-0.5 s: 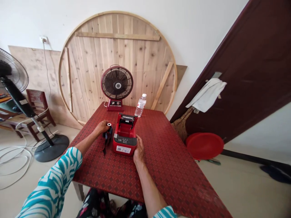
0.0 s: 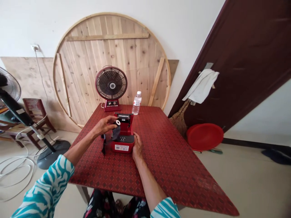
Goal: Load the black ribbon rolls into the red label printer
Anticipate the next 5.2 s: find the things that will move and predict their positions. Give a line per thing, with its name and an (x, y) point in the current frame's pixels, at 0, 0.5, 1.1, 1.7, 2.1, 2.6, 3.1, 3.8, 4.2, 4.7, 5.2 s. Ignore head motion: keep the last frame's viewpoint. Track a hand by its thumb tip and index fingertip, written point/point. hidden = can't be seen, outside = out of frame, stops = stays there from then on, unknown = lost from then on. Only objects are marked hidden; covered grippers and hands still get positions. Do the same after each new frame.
black ribbon roll with white core: (116, 124) (123, 131) (123, 133) hidden hidden hidden hidden (123, 129) (123, 129) (123, 132) (123, 132)
left hand: (116, 126)/(117, 119) (122, 133)/(126, 131) (126, 137)/(129, 139) (107, 132)/(115, 128) (106, 136)/(115, 133) (113, 134)/(112, 131) (114, 135)/(113, 130) (114, 135)/(112, 130) (114, 128)/(116, 127) (121, 132)/(125, 132) (122, 134)/(124, 133)
right hand: (134, 136)/(132, 133) (134, 136)/(131, 132) (136, 116)/(134, 113) (138, 131)/(137, 124) (136, 135)/(135, 127) (137, 134)/(135, 131) (135, 135)/(133, 132) stops

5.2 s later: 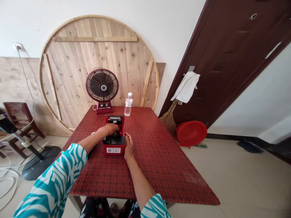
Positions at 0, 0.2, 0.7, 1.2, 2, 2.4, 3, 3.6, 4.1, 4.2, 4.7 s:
black ribbon roll with white core: (93, 135) (93, 135) (93, 135) (93, 135) (92, 138) (90, 135) (115, 135) (114, 135) hidden hidden hidden
black ribbon roll with white core: (115, 134) (115, 132) (97, 122) (100, 128) stops
left hand: (115, 136)/(117, 135) (115, 136)/(118, 134) (99, 120)/(99, 115) (99, 129)/(100, 126) (94, 141)/(95, 133) (94, 136)/(93, 132) (112, 134)/(117, 132) (116, 136)/(119, 138) (103, 133)/(109, 130) (101, 134)/(108, 131) (101, 138)/(107, 134)
right hand: (126, 136)/(124, 132) (126, 136)/(125, 133) (127, 136)/(125, 133) (127, 136)/(125, 133) (126, 136)/(125, 133) (126, 136)/(125, 133) (126, 136)/(124, 133) (129, 125)/(128, 122) (130, 126)/(126, 123) (129, 129)/(126, 125) (127, 132)/(125, 129)

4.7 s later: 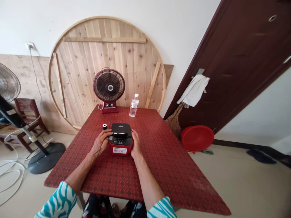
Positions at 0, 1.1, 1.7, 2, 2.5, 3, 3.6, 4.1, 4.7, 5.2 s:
black ribbon roll with white core: hidden hidden hidden hidden (120, 136) (120, 136) (121, 135) (121, 134) (99, 134) (101, 134)
left hand: (107, 137)/(113, 134) (109, 135)/(110, 131) (111, 136)/(111, 129) (111, 137)/(111, 131) (111, 138)/(111, 130) (111, 137)/(111, 130) (121, 135)/(125, 135) (121, 135)/(125, 133) (100, 134)/(99, 130) (102, 127)/(102, 125)

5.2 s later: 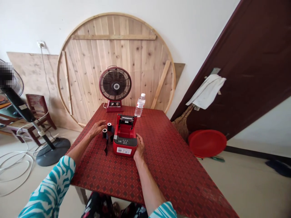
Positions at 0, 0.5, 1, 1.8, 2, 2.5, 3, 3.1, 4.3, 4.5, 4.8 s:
black ribbon roll with white core: (110, 127) (109, 125) (125, 128) (125, 133) (125, 135) hidden hidden hidden hidden hidden hidden
left hand: (107, 126)/(107, 123) (111, 125)/(110, 124) (125, 131)/(125, 127) (127, 134)/(129, 134) (127, 132)/(128, 135) (126, 144)/(128, 140) (117, 142)/(118, 131) (119, 146)/(118, 131) (117, 137)/(115, 131) stops
right hand: (137, 137)/(135, 134) (137, 137)/(135, 134) (137, 137)/(135, 133) (136, 136)/(134, 133) (138, 135)/(135, 132) (140, 120)/(135, 119) (141, 135)/(134, 133) stops

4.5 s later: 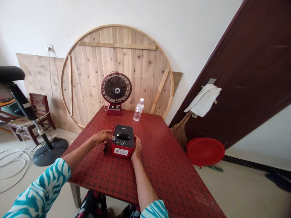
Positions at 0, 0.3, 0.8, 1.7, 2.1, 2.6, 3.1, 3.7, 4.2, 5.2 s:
black ribbon roll with white core: (104, 133) (104, 133) (104, 133) (104, 133) (104, 133) (104, 133) (104, 133) (104, 133) (104, 133) (118, 130)
black ribbon roll with white core: hidden hidden hidden (124, 134) (124, 134) (124, 135) (117, 129) (108, 122) (110, 129) (109, 128)
left hand: (115, 137)/(114, 133) (115, 138)/(114, 134) (116, 138)/(115, 136) (115, 138)/(114, 133) (117, 132)/(118, 131) (120, 135)/(126, 136) unknown

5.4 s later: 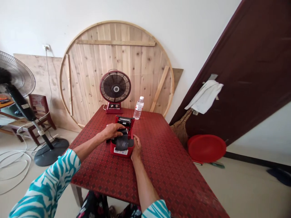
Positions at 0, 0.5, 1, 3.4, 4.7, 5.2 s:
left hand: (121, 135)/(125, 130) (122, 136)/(126, 136) (125, 139)/(127, 141) (113, 138)/(113, 131) (123, 136)/(126, 138) (123, 134)/(127, 132)

